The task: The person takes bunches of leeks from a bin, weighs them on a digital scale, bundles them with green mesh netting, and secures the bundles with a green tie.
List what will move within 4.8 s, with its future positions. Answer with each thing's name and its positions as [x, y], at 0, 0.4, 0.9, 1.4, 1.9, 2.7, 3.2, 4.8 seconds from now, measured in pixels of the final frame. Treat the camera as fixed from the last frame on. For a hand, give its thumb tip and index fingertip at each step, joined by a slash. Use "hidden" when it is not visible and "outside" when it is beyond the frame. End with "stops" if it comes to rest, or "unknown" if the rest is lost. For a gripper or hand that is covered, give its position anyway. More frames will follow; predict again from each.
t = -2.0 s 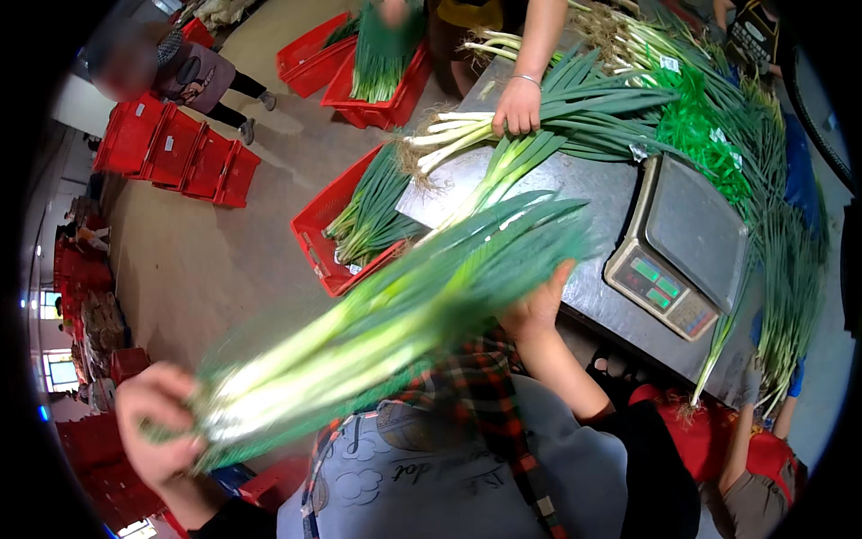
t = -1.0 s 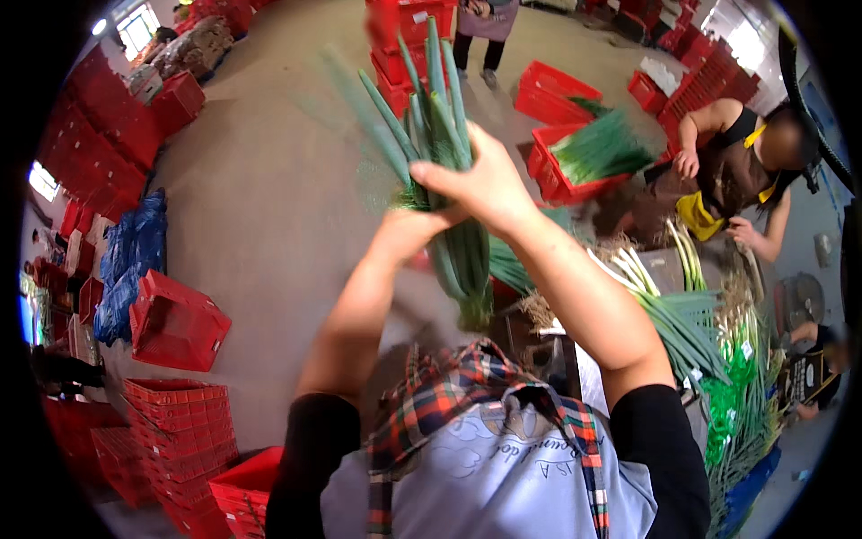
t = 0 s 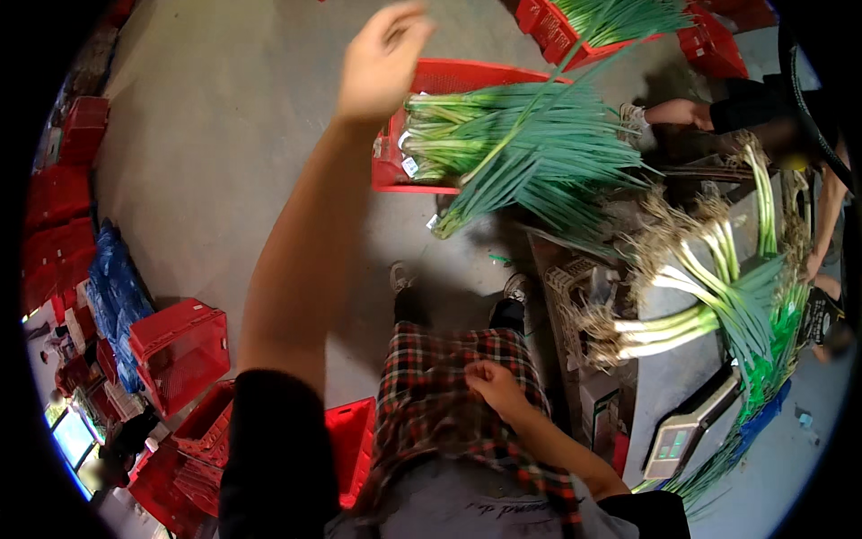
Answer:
leek bunch in green mesh: [509, 175] [523, 196] [518, 212] [519, 196] [489, 206] [452, 159] outside hidden
single loose leek: [523, 124] [480, 133] [494, 129] [532, 201] [511, 217] [669, 325] [695, 333] hidden
left hand: [421, 35]/[423, 21] [421, 257]/[424, 254] [499, 138]/[480, 143] [485, 193]/[483, 190] [480, 227]/[477, 224] [489, 39]/[480, 47] unknown
right hand: [468, 372]/[467, 366] [492, 105]/[482, 105] [513, 109]/[505, 105] [534, 191]/[529, 191] [475, 213]/[486, 227] [656, 343]/[647, 320] [609, 386]/[609, 370] [761, 486]/[762, 482]

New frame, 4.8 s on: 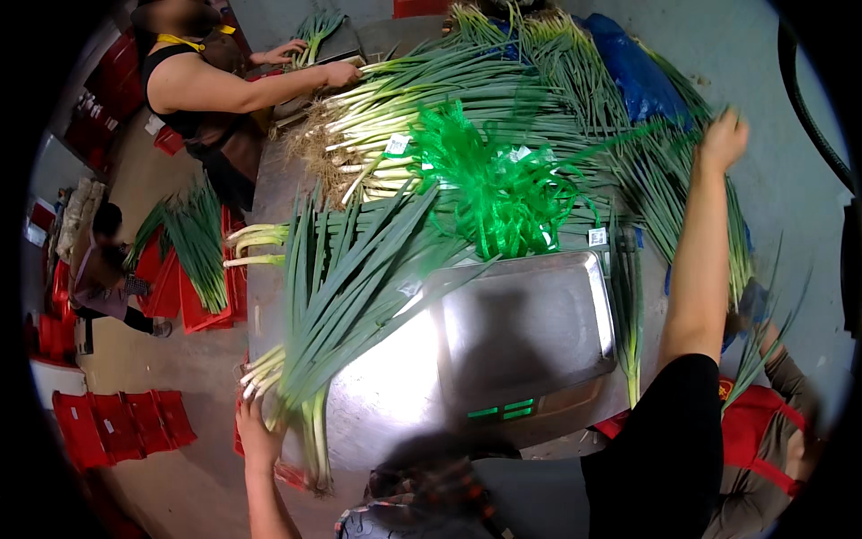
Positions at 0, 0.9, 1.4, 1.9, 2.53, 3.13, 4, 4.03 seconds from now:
green mesh sleeve with white label: [626, 137] outside outside outside outside outside stops
left hand: [282, 426]/[260, 398] outside outside outside outside outside outside outside
right hand: [722, 116]/[715, 111] outside outside outside outside outside outside outside

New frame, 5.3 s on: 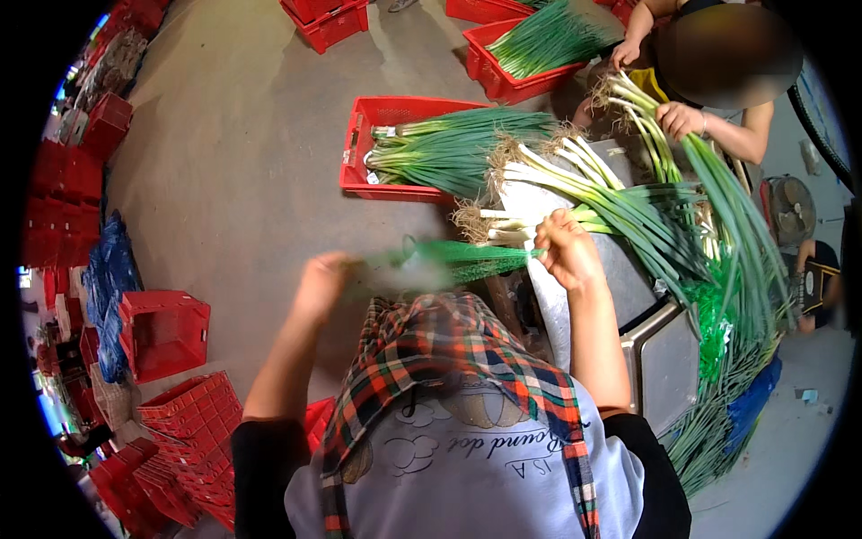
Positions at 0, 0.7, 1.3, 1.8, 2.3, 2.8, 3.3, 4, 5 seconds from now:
green mesh sleeve with white label: [451, 261] [444, 237] [414, 239] [468, 221] [467, 248] [472, 243] [528, 252] [548, 279] [531, 276]
left hand: [350, 249]/[352, 261] [372, 201]/[384, 208] [379, 192]/[384, 195] [424, 236]/[419, 242] [431, 245]/[430, 225] [459, 197]/[465, 199] [499, 181]/[498, 185] [528, 264]/[545, 252] [515, 261]/[511, 251]
right hand: [546, 220]/[554, 223] [534, 220]/[538, 242] [449, 249]/[449, 233] [514, 194]/[503, 190] [496, 257]/[504, 257] [503, 278]/[499, 282] [567, 288]/[573, 269] [606, 256]/[595, 252] [576, 257]/[572, 255]

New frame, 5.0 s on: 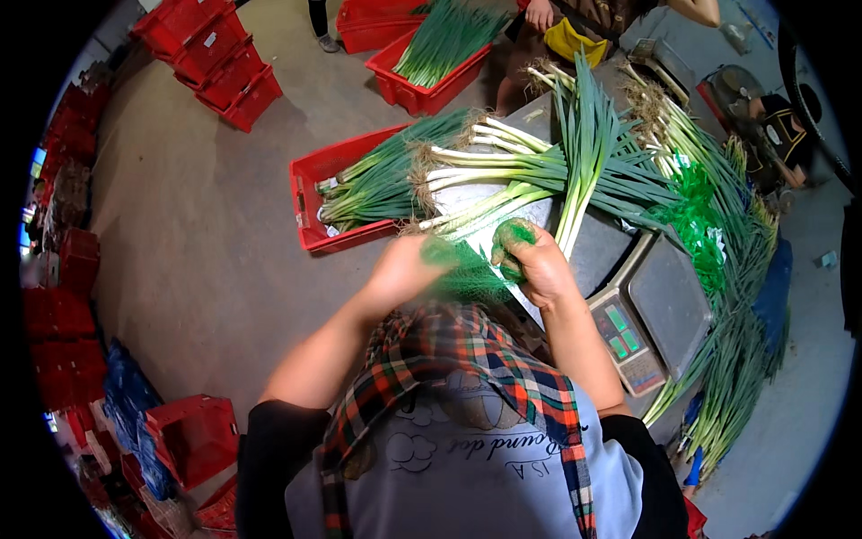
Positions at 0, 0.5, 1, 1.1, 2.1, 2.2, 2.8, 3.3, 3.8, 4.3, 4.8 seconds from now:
green mesh sleeve with white label: [471, 267] [472, 240] [472, 257] [476, 278] [407, 192] [414, 199] [409, 230] [501, 336] [520, 298] [539, 280] [531, 254]
bunch of leeks with roots: [585, 164] [585, 164] [585, 164] [585, 164] [585, 164] [585, 164] [585, 164] [585, 164] [592, 183] [582, 173] [560, 170]
left hand: [452, 259]/[448, 251] [421, 217]/[427, 207] [435, 227]/[455, 255] [450, 257]/[474, 273] [435, 167]/[447, 149] [444, 182]/[456, 159] [431, 174]/[404, 136] [492, 292]/[494, 274] [538, 318]/[539, 302] [559, 263]/[555, 260] [545, 240]/[543, 241]
right hand: [505, 231]/[501, 231] [519, 230]/[517, 224] [500, 245]/[495, 236] [506, 256]/[494, 248] [425, 256]/[441, 183] [438, 249]/[446, 198] [460, 273]/[448, 246] [532, 360]/[537, 339] [563, 287]/[574, 258] [569, 284]/[566, 254] [568, 260]/[564, 250]

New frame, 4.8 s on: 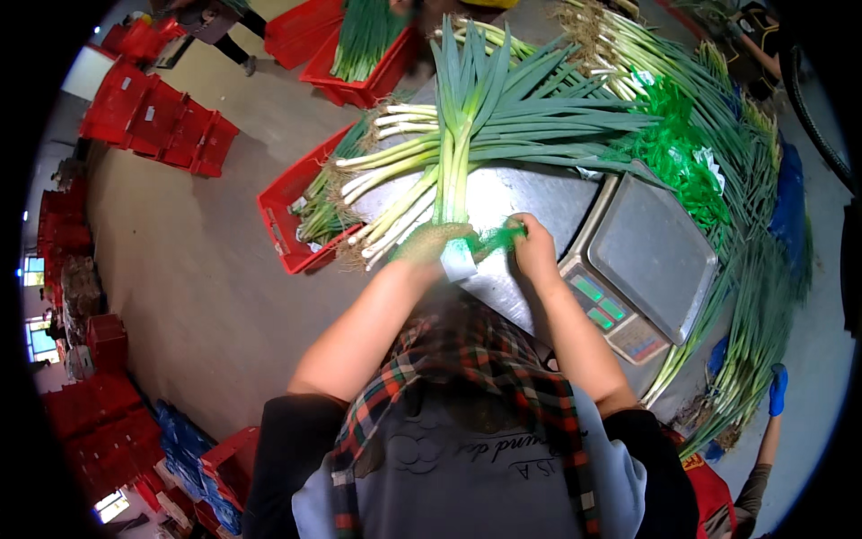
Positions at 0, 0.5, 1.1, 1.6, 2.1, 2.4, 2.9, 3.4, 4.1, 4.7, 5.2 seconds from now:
green mesh sleeve with white label: [465, 243] [445, 229] [440, 204] [455, 194] [496, 198] [470, 210] [461, 206] [483, 190] [457, 227] [393, 226] [647, 248]
bunch of leeks with roots: [457, 146] [433, 154] [439, 157] [458, 176] [466, 222] [464, 201] [461, 189] [477, 197] [462, 210] [401, 209] [652, 258]
left hand: [468, 227]/[472, 225] [443, 254]/[445, 242] [424, 277]/[410, 233] [383, 324]/[388, 274] [390, 349]/[395, 305] [398, 322]/[417, 291] [381, 319]/[403, 301] [369, 336]/[373, 298] [362, 359]/[361, 325] [274, 379]/[273, 355] [406, 263]/[416, 212]
right hand: [516, 234]/[509, 225] [477, 221]/[473, 207] [480, 182]/[470, 179] [507, 130]/[477, 134] [601, 139]/[598, 130] [486, 247]/[494, 217] [510, 188]/[507, 188] [630, 106]/[640, 105] [633, 140]/[628, 147] [577, 43]/[551, 21] unknown

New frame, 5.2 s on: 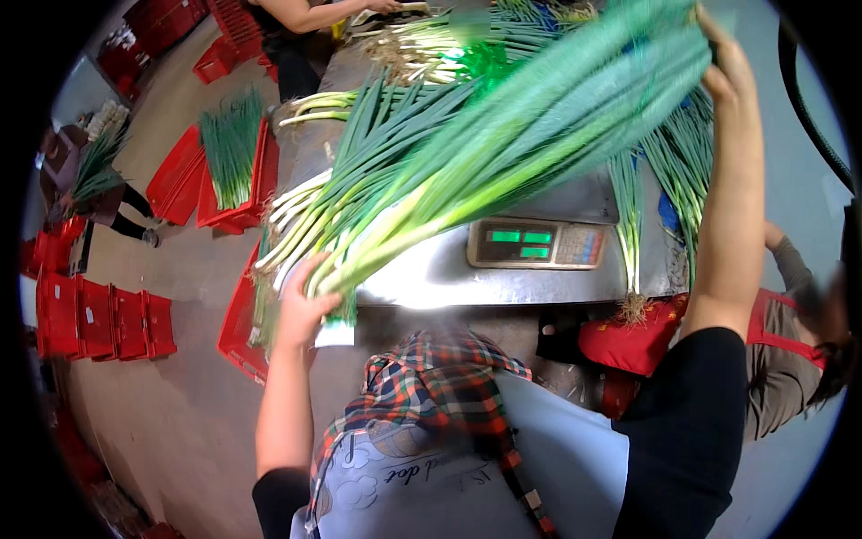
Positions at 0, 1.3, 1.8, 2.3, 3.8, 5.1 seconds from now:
green mesh sleeve with white label: [505, 162] [533, 203] [542, 200] [521, 194] hidden hidden
bunch of leeks with roots: [505, 162] [538, 197] [547, 193] [533, 190] [238, 240] hidden
left hand: [343, 296]/[331, 256] [355, 171]/[359, 170] unknown
right hand: [697, 13]/[686, 10] [688, 179]/[691, 177] [590, 209]/[588, 185] [528, 185]/[512, 173] [424, 275]/[415, 266] [600, 91]/[598, 92]

